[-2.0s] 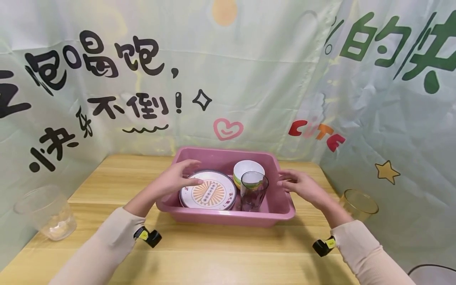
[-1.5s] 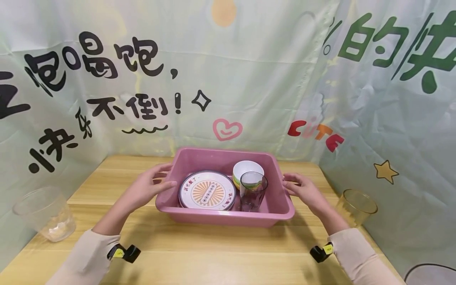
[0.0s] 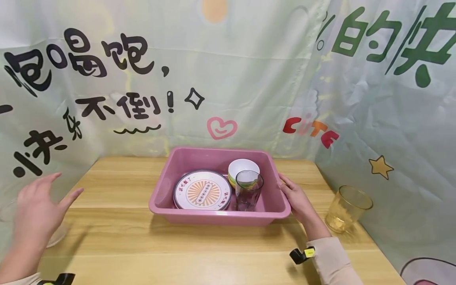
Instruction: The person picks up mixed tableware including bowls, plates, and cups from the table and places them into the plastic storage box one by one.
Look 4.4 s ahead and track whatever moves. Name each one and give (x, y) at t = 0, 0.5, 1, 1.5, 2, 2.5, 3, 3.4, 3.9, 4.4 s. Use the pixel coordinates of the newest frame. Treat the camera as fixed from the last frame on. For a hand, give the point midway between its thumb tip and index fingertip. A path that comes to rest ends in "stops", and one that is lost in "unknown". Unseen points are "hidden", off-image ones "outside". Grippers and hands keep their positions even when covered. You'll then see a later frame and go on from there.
clear colorless cup: (53, 230) (53, 230) (44, 226) (38, 223) (48, 217) (68, 204) (90, 188) (108, 177) (127, 167) (155, 155)
left hand: (71, 180) (37, 193) unknown

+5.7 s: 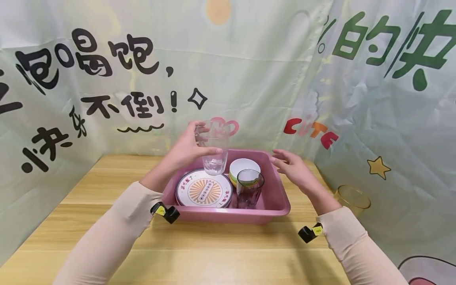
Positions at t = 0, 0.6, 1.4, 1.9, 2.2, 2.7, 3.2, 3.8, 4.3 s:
clear colorless cup: (213, 147) (236, 149) (252, 160) (252, 169) (252, 173) (251, 176) stops
left hand: (216, 136) (240, 136) (257, 147) (257, 157) (256, 163) (255, 167) (250, 166) (215, 166) (194, 167)
right hand: (276, 155) (263, 145) (265, 145) (264, 157) (263, 163) (263, 167) (266, 171) (277, 175) (290, 179)

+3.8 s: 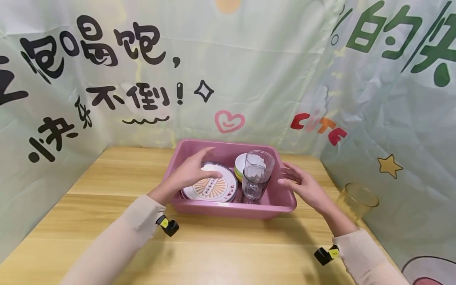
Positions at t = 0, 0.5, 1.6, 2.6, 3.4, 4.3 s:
yellow translucent cup: (355, 204) (355, 204) (355, 204) (355, 204) (351, 209) (343, 209)
left hand: (222, 161) (200, 162) (173, 166) stops
right hand: (285, 172) (298, 176) (333, 190) (375, 197) (375, 200) (359, 197)

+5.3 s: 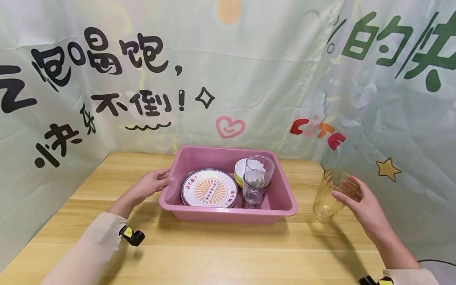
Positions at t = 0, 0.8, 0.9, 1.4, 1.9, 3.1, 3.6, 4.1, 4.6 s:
yellow translucent cup: (333, 196) (322, 181) (320, 179) (307, 163) (292, 149) (270, 143) (263, 152) (261, 160) (260, 163)
left hand: (176, 174) (189, 162) (194, 159) (224, 146) (258, 137) (267, 131) (266, 140) (263, 148) (262, 151)
right hand: (349, 184) (335, 168) (333, 165) (318, 146) (303, 129) (278, 125) (272, 136) (270, 146) (269, 150)

